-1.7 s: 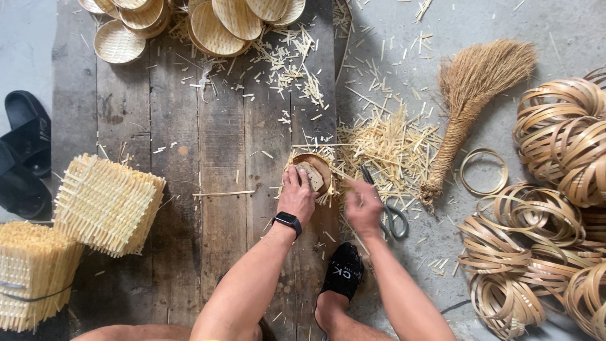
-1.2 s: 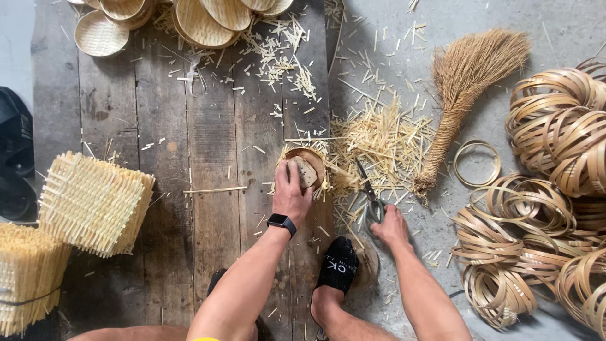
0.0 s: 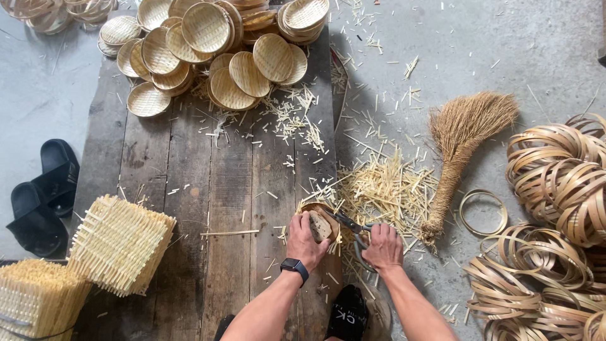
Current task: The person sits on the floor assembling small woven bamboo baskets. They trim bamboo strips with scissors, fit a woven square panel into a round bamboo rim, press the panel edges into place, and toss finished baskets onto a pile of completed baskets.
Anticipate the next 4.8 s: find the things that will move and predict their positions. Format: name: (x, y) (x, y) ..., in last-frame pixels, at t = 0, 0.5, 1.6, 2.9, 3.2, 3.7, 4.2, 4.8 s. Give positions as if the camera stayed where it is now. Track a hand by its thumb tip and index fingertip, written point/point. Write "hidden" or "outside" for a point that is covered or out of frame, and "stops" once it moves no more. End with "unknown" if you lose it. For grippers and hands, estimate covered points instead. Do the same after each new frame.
round wooden mold with handle: (320, 224) (317, 228) (317, 230) (314, 231) (310, 229) (316, 238) (316, 239) (313, 244)
small woven bamboo basket: (317, 217) (315, 222) (314, 226) (311, 227) (308, 224) (315, 232) (314, 236) (310, 239)
left hand: (326, 241)/(305, 212) (315, 246)/(308, 210) (311, 246)/(307, 214) (317, 253)/(329, 230) (324, 249)/(321, 220) (319, 255)/(319, 221) (306, 257)/(325, 227) (307, 262)/(326, 237)

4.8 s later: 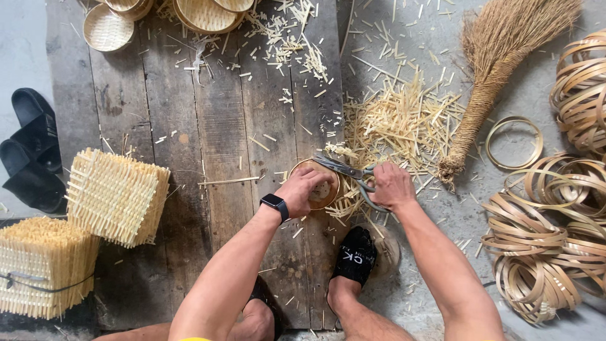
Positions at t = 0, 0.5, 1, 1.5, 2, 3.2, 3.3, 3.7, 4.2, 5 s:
metal scissors: (352, 173) (430, 225) (423, 124) (406, 154) stops
round wooden mold with handle: (318, 187) (317, 160) (310, 171) (321, 187) (327, 198) (331, 200) (330, 201) (334, 204) (332, 192) (316, 194)
small woven bamboo basket: (315, 182) (317, 158) (310, 168) (321, 184) (327, 196) (322, 191) (318, 195) (299, 202) outside hidden
pile of bamboo trimmings: (400, 125) (400, 125) (427, 79) (437, 76) stops
left hand: (312, 205)/(331, 179) (327, 178)/(307, 150) (322, 189)/(295, 162) (312, 163)/(311, 161) (320, 170)/(319, 169) (321, 179)/(323, 184) (318, 185)/(323, 181) (298, 169)/(297, 177) (299, 159)/(304, 176) (170, 198)/(150, 193)
right hand: (369, 180)/(379, 175) (423, 235)/(428, 231) (416, 135)/(421, 140) (345, 184)/(348, 173) (344, 186)/(345, 185) (320, 214)/(332, 206) (321, 214)/(334, 207) (339, 213)/(341, 205) (343, 197)/(336, 191) (333, 192)/(331, 181)

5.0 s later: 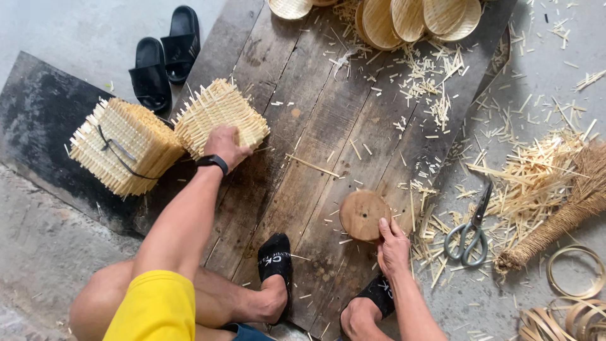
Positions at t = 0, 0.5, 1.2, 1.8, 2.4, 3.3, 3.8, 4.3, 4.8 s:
woven square bamboo panel: (221, 120) (371, 207) stops
bamboo rim ring: (576, 272) (576, 272) (576, 272) (555, 268) (526, 273) (425, 292) (396, 258) (390, 230) (374, 213)
left hand: (247, 150)/(234, 137) (359, 244)/(370, 233) (321, 198)/(317, 193) (289, 179)/(271, 160) (392, 248)/(416, 229) (395, 181)/(398, 218) (383, 170)/(381, 198) (377, 174)/(366, 188) (357, 168)/(358, 174)
right hand: (384, 221)/(383, 211) (389, 223)/(387, 221) (431, 223)/(434, 218) (502, 268)/(516, 265) (455, 294)/(443, 282) (402, 226)/(412, 218) (403, 203)/(404, 197) (433, 196)/(426, 225) (416, 213)/(400, 209)

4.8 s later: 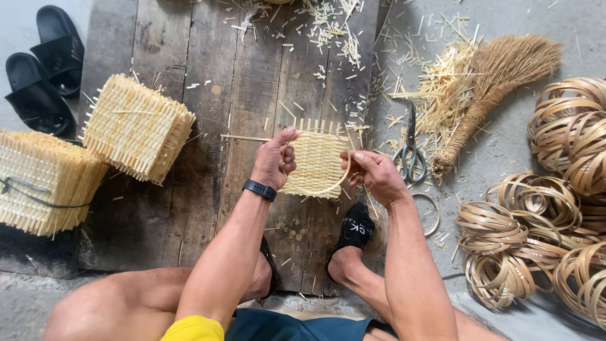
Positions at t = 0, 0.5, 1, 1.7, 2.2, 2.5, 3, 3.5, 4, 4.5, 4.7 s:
left hand: (292, 130)/(296, 136) (285, 134)/(281, 143) (299, 144)/(293, 146) (287, 153)/(284, 150) (288, 156)/(284, 153) (292, 158)/(288, 154) (289, 160)/(287, 155) (319, 146)/(319, 145) (318, 145)/(314, 148) (302, 142)/(297, 139) (291, 151)/(290, 157)
right hand: (358, 154)/(344, 156) (353, 156)/(339, 172) (345, 162)/(344, 159) (335, 161)/(338, 157) (334, 161)/(336, 157) (337, 160)/(340, 156) (334, 160)/(338, 161) (309, 194)/(307, 203) (334, 157)/(335, 165) (306, 144)/(310, 145) (300, 146)/(307, 148)

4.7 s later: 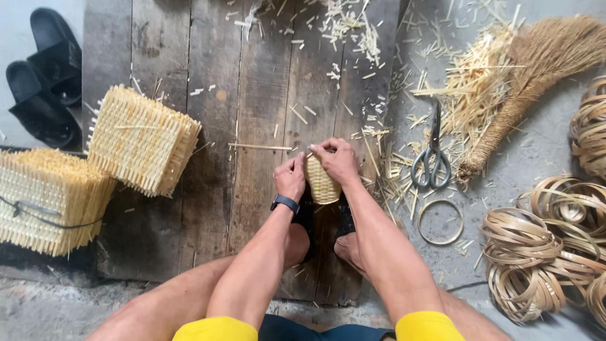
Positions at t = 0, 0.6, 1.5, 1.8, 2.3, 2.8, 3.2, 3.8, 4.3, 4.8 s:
metal scissors: (433, 151) (433, 151) (417, 172) (394, 185) (383, 182) (390, 175) (389, 171) (386, 170) (377, 170) (377, 173)
woven square bamboo panel: (322, 178) (344, 158) (344, 157) (344, 153) (351, 159) (351, 162) (349, 163) (351, 164) (347, 167) (346, 165)
bamboo rim ring: (322, 178) (339, 152) (337, 164) (337, 160) (344, 165) (343, 167) (342, 168) stops
left hand: (302, 154)/(301, 159) (328, 153)/(329, 142) (339, 186)/(344, 160) (341, 184)/(341, 149) (354, 184)/(340, 156) (344, 189)/(344, 155) (339, 193)/(338, 152) (341, 185)/(353, 152) (330, 182)/(347, 158) (349, 183)/(335, 153)
right hand: (312, 148)/(320, 149) (492, 137)/(499, 144) (395, 188)/(410, 186) (383, 199)/(402, 196) (395, 195)/(401, 196) (405, 182)/(410, 181) (407, 175)/(409, 174) (394, 179)/(409, 174) (385, 179)/(400, 174) (387, 175)/(400, 175)

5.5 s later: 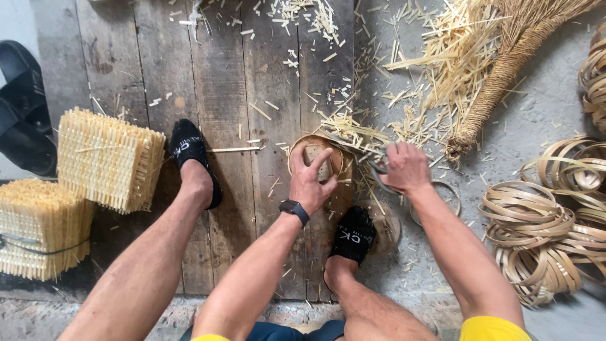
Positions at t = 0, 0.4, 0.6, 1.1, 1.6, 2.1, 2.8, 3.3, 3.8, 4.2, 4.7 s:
metal scissors: (365, 155) (367, 156) (357, 155) (357, 156) (406, 130) (407, 136) stops
round wooden mold with handle: (318, 161) (316, 161) (320, 162) (322, 170) (320, 172) (326, 187) (321, 173) (338, 176) (334, 169) (353, 169) (346, 168)
woven square bamboo panel: (315, 159) (313, 159) (317, 161) (318, 167) (319, 169) (326, 183) (320, 172) (321, 163) (323, 160) (298, 181) hidden
bamboo rim ring: (315, 160) (313, 159) (317, 161) (318, 167) (319, 169) (326, 183) (320, 172) (321, 163) (323, 160) (298, 181) hidden
left hand: (332, 181)/(332, 151) (325, 180)/(317, 144) (318, 181)/(323, 149) (314, 186)/(333, 159) (310, 146)/(308, 140) (322, 156)/(324, 152) (304, 183)/(309, 181) (318, 164)/(317, 154) (316, 148)/(321, 145) (288, 157)/(286, 161) (305, 137)/(303, 143)
right hand: (380, 164)/(394, 160) (380, 162)/(394, 159) (377, 165)/(386, 158) (375, 164)/(387, 161) (388, 161)/(410, 147) (343, 170)/(345, 169) (344, 176)/(344, 178) (321, 181)/(326, 181) (323, 178)/(326, 183) (359, 171)/(350, 172) (353, 169)/(343, 170)

